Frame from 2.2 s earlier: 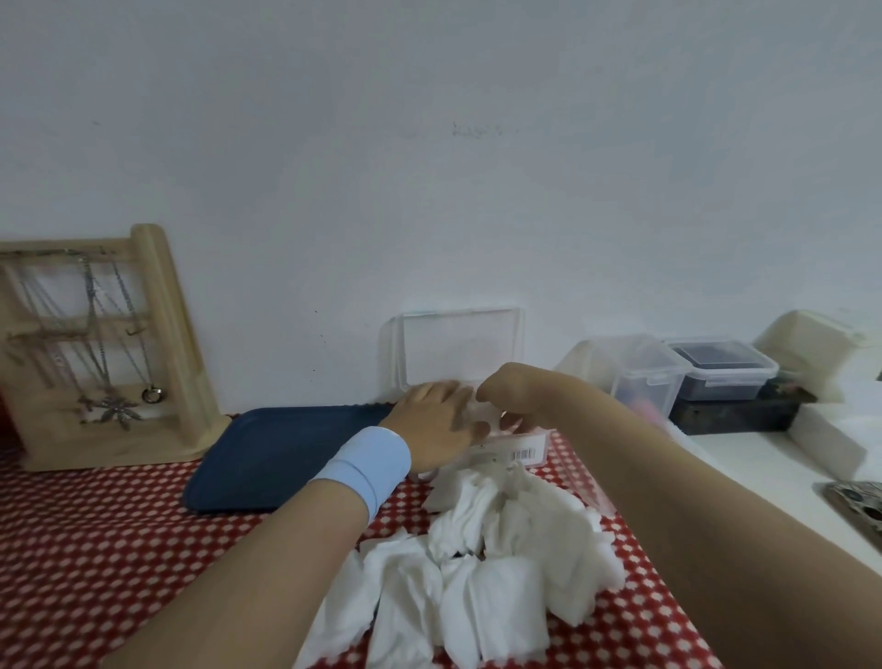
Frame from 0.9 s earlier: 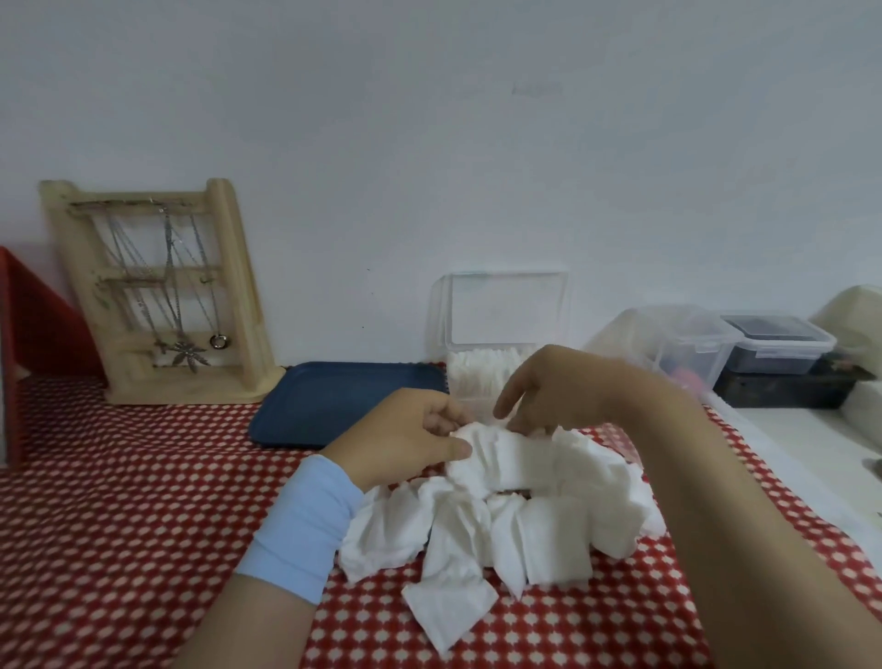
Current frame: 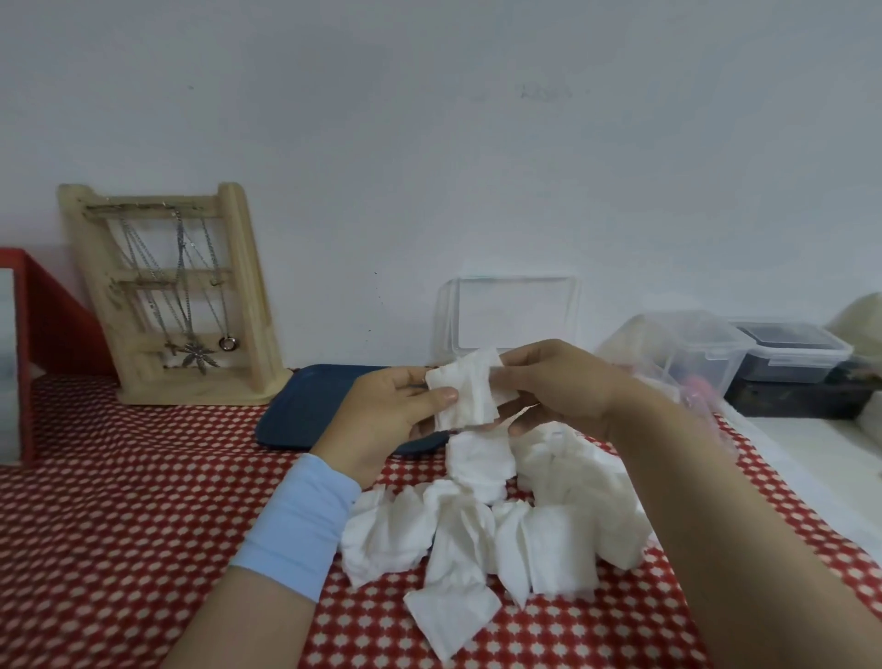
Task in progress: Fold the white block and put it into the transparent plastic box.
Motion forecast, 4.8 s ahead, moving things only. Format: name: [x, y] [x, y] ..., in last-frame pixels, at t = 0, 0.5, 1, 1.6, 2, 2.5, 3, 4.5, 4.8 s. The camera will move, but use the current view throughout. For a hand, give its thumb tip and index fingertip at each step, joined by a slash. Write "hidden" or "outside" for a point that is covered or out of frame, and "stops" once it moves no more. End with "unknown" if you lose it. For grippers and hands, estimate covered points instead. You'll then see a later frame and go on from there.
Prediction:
white cotton pad: [464, 390] [453, 381] [443, 375] [401, 367] [388, 376] [314, 398] [269, 429] [362, 394] [388, 406]
white cotton pad: hidden hidden hidden [475, 342] [417, 367] [316, 398] [269, 429] [361, 395] hidden
white cotton pad: [408, 524] [408, 524] [408, 524] [408, 524] [408, 524] [408, 524] [408, 524] [383, 332] [378, 372]
left hand: [452, 394]/[455, 382] [432, 367]/[449, 369] [440, 360]/[455, 362] [393, 361]/[399, 359] [389, 357]/[409, 355] [310, 404]/[314, 386] [264, 427]/[265, 418] [360, 418]/[362, 390] [376, 419]/[378, 383]
right hand: [490, 382]/[476, 397] [453, 384]/[469, 391] [445, 368]/[469, 363] [487, 330]/[484, 352] [428, 348]/[432, 371] [346, 381]/[347, 394] [336, 507]/[338, 477] [384, 331]/[386, 321] [382, 381]/[383, 359]

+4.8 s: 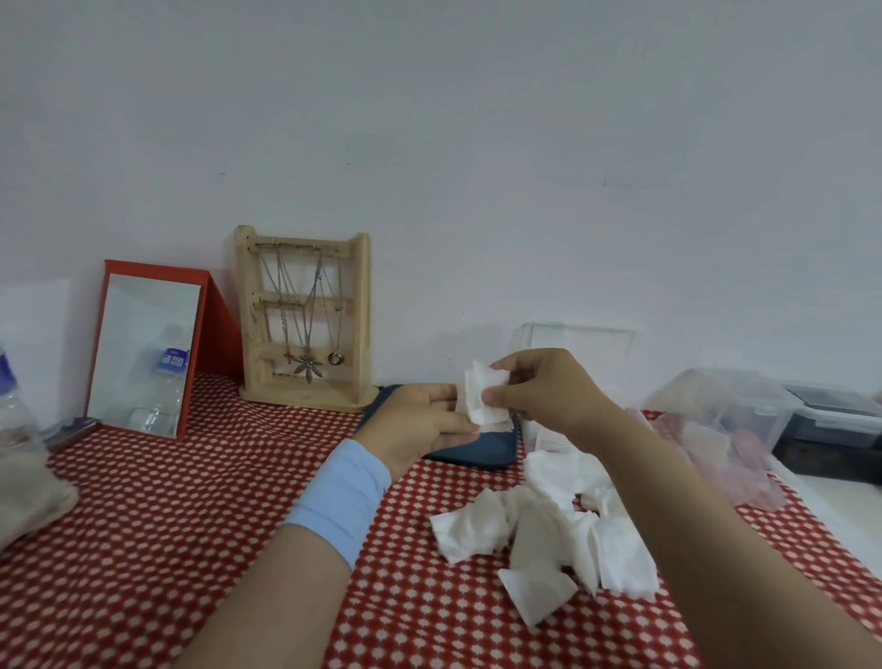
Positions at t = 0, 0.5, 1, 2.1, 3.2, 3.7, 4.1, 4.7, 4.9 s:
white cotton pad: [489, 418] [522, 399] [588, 386] hidden hidden hidden hidden hidden hidden
white cotton pad: [482, 390] [521, 393] [586, 384] hidden hidden hidden hidden hidden hidden
white cotton pad: [554, 476] [554, 476] [554, 476] [554, 476] [554, 476] [551, 437] [515, 406] [447, 406] [454, 408]
white cotton pad: hidden hidden [459, 536] [459, 536] [459, 536] [459, 536] [459, 536] [459, 536] [455, 510]
left hand: [480, 427]/[484, 398] [527, 371]/[530, 382] [587, 396]/[582, 384] [597, 407]/[585, 401] [578, 405]/[573, 393] [540, 413]/[538, 419] [506, 407]/[509, 405] [442, 401]/[444, 400] [448, 401]/[451, 406]
right hand: [487, 397]/[487, 381] [522, 388]/[524, 356] [589, 372]/[574, 371] [637, 395]/[637, 392] [606, 391]/[581, 390] [550, 443]/[566, 438] [514, 396]/[511, 404] [465, 535]/[435, 508] [450, 499]/[443, 494]

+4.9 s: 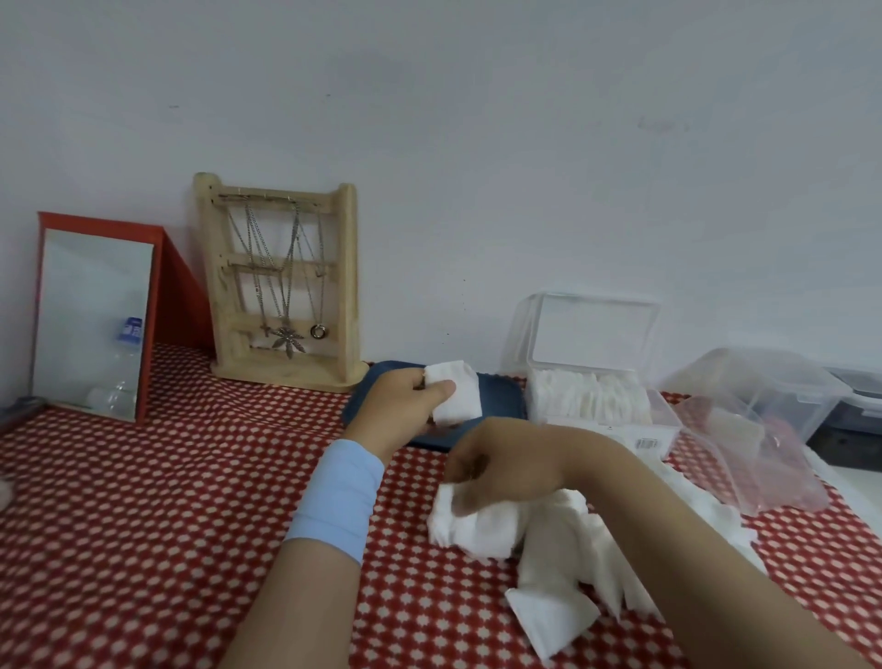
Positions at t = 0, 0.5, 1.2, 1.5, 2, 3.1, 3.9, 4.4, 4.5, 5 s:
white cotton pad: [455, 515] [495, 391] [455, 385] [434, 377] [465, 398] hidden hidden hidden hidden hidden
white cotton pad: [492, 531] [492, 531] [492, 531] [480, 531] [504, 406] [523, 385] [550, 403] [706, 314] [717, 321] [690, 339]
left hand: [447, 384]/[450, 389] [472, 385]/[479, 385] [457, 393]/[458, 381] [425, 366]/[428, 368] [478, 387]/[487, 396] [502, 414]/[510, 401] [540, 429]/[530, 407] [616, 343]/[607, 328] [640, 358]/[643, 355] [646, 393]/[638, 392]
right hand: [449, 502]/[441, 496] [506, 382]/[503, 383] [500, 378]/[518, 367] [445, 512]/[448, 494] [499, 401]/[499, 389] [523, 365]/[540, 374] [534, 393]/[526, 387] [698, 310]/[697, 323] [704, 322]/[706, 334] [689, 338]/[673, 356]

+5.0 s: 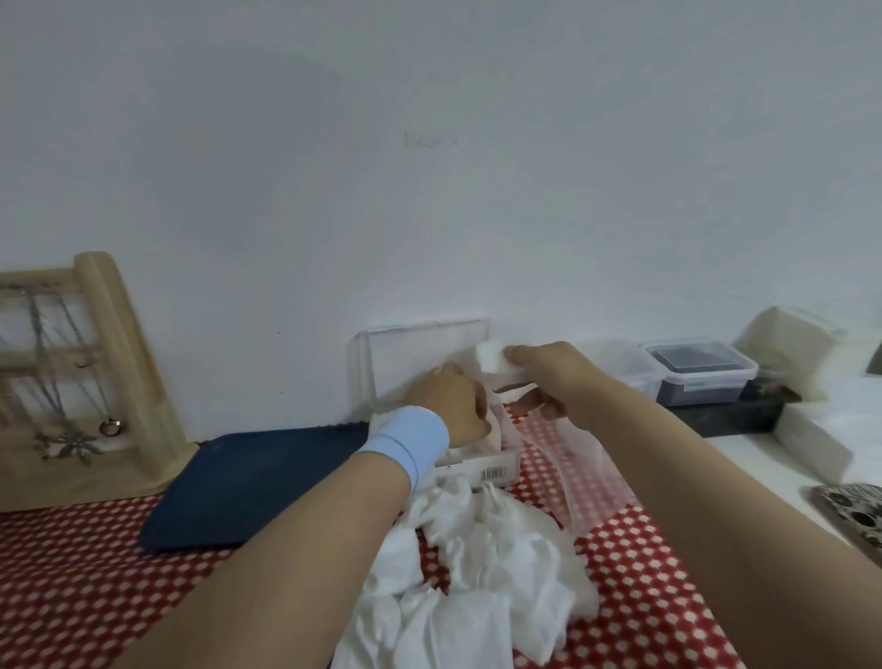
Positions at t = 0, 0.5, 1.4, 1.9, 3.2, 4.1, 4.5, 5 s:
white cotton pad: [496, 361] [477, 387] hidden hidden hidden hidden hidden hidden
white cotton pad: hidden hidden hidden [436, 523] [396, 457] [407, 472] [394, 453] [382, 445]
left hand: [487, 416]/[485, 415] [464, 429]/[464, 414] [447, 431]/[435, 388] [403, 424]/[419, 414] [374, 446]/[384, 445] [390, 453]/[414, 455] [383, 440]/[398, 436] [366, 428]/[380, 428]
right hand: [510, 353]/[502, 374] [488, 383]/[508, 394] [481, 377]/[493, 373] [436, 451]/[423, 444] [418, 461]/[422, 435] [402, 448]/[407, 414] [389, 443]/[414, 418] [402, 469]/[390, 471]

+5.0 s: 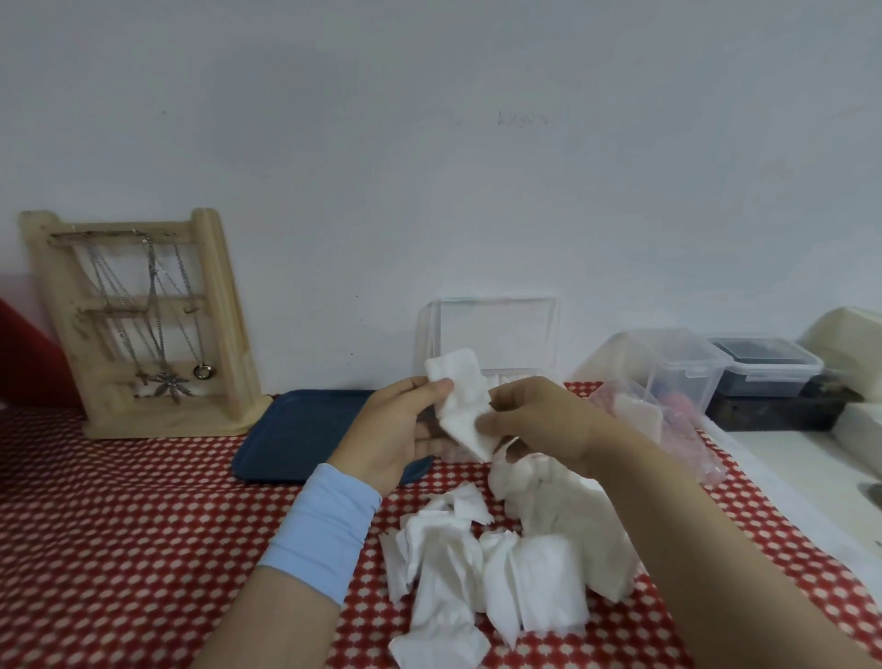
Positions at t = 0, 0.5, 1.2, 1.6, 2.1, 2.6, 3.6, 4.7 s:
white cotton pad: [463, 401] [474, 392] [466, 408] [451, 404] [454, 388] [445, 384] [528, 355] hidden
white cotton pad: [513, 476] [513, 476] [513, 476] [500, 474] [479, 423] [486, 401] [542, 361] [557, 357]
left hand: [449, 385]/[459, 387] [462, 390]/[477, 388] [461, 408]/[465, 402] [448, 401]/[454, 397] [462, 391]/[469, 395] [444, 387]/[452, 387] [529, 353]/[500, 321] [526, 396]/[520, 389]
right hand: [480, 425]/[469, 426] [478, 398]/[490, 403] [485, 415]/[497, 394] [498, 466]/[496, 458] [489, 398]/[475, 399] [489, 399]/[490, 393] [538, 354]/[539, 359] [573, 353]/[578, 365]

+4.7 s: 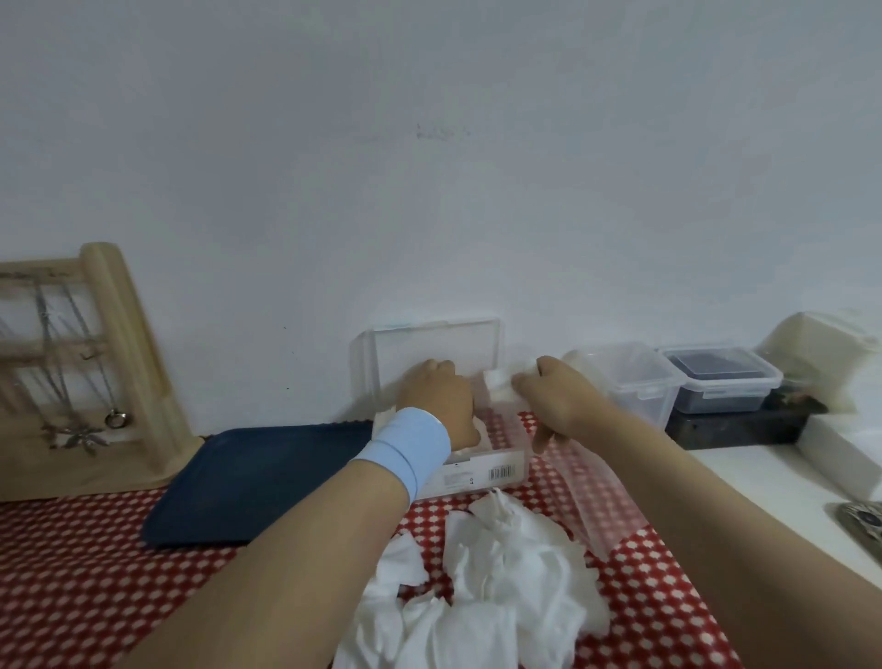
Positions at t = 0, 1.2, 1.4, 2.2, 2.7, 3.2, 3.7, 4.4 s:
white cotton pad: [499, 510] [499, 510] [499, 510] [446, 459] [415, 463] [398, 459] [407, 463] [394, 452]
left hand: [473, 426]/[469, 417] [478, 442]/[463, 397] [480, 443]/[463, 387] [416, 444]/[433, 453] [400, 474]/[403, 466] [382, 475]/[398, 465] [388, 480]/[406, 463] [386, 471]/[389, 458]
right hand: [519, 377]/[527, 389] [494, 397]/[504, 394] [494, 413]/[498, 401] [438, 436]/[434, 452] [379, 465]/[398, 471] [404, 469]/[395, 466] [393, 463]/[403, 454] [394, 458]/[395, 445]

